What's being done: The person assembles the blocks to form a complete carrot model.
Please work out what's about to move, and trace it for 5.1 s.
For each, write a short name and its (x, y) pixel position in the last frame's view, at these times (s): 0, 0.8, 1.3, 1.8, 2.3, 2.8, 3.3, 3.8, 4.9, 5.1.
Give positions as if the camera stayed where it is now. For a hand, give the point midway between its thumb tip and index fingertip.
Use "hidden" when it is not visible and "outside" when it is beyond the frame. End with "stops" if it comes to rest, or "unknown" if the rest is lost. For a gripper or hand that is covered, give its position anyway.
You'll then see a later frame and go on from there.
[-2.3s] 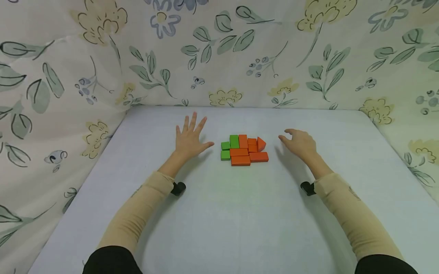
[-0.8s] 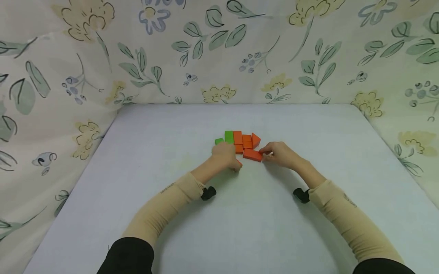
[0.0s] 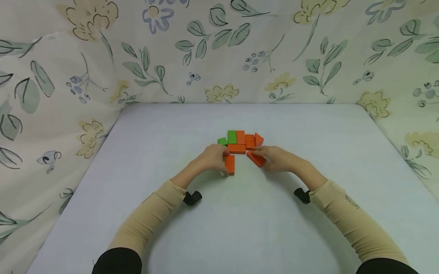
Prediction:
orange rectangular block: (257, 159) (257, 161) (257, 162) (255, 162) (245, 166) (240, 167) stops
right hand: (257, 160) (257, 160) (257, 161) (255, 161) (244, 166) (238, 169) (238, 168) (242, 151) (240, 154) (242, 154)

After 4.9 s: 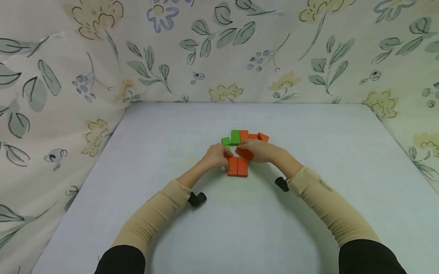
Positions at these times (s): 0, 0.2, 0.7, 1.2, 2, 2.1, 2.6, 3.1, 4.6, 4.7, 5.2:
orange rectangular block: (244, 153) (245, 154) (250, 155) (257, 156) (253, 168) (252, 168) stops
small orange square block: (255, 145) (255, 145) (255, 145) (255, 145) (255, 145) (255, 145) (255, 145) (257, 147) (259, 147) (259, 147) (261, 157)
right hand: (244, 153) (245, 154) (250, 155) (256, 157) (253, 169) (252, 170) (252, 169) (257, 152) (261, 148) (261, 148) (263, 158)

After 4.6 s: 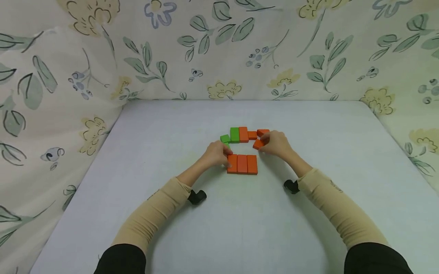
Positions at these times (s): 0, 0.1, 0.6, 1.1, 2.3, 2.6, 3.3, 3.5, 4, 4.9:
small orange square block: (259, 144) (259, 145) (260, 154) (253, 163) (239, 184) (239, 182) (238, 177) stops
right hand: (260, 145) (261, 145) (263, 155) (255, 166) (241, 187) (241, 186) (240, 181) (240, 181) (253, 154) (253, 135)

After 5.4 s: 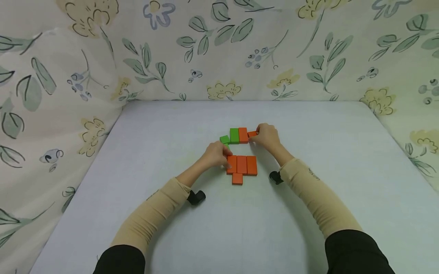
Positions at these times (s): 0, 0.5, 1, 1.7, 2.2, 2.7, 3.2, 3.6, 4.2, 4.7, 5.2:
small orange square block: (252, 135) (255, 137) (254, 155) (251, 180) (249, 183) (248, 181) stops
right hand: (254, 136) (256, 137) (257, 156) (254, 182) (251, 184) (251, 185) (251, 183) (250, 157) (247, 139) (250, 139) (256, 138)

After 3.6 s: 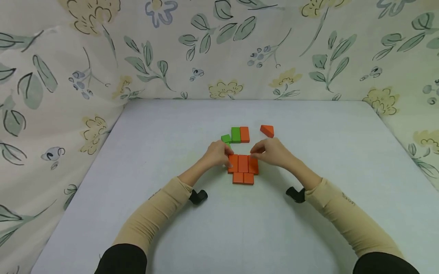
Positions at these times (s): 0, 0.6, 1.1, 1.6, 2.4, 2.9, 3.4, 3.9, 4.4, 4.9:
orange rectangular block: (245, 135) (245, 134) (247, 134) (253, 133) (253, 164) (244, 191) (244, 192) (244, 190) stops
right hand: (251, 157) (249, 138) (252, 138) (257, 137) (260, 167) (251, 193) (250, 195) (249, 193) (249, 192) (267, 136)

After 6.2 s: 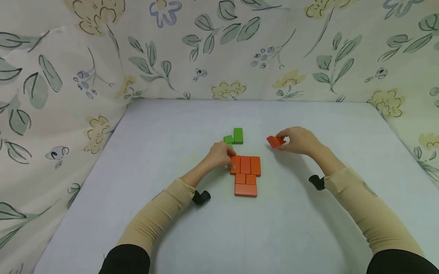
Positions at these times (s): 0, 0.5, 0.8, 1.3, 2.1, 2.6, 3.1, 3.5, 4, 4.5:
orange triangular block: (276, 142) (256, 178) (252, 188) (249, 200) stops
green rectangular block: (239, 135) (239, 135) (239, 135) (239, 135) (239, 135) (239, 135) (239, 135) (239, 137) (246, 138) (244, 151)
right hand: (279, 144) (259, 181) (257, 190) (252, 203) (250, 200) (257, 189) (252, 140) (240, 131) (251, 137) (250, 151)

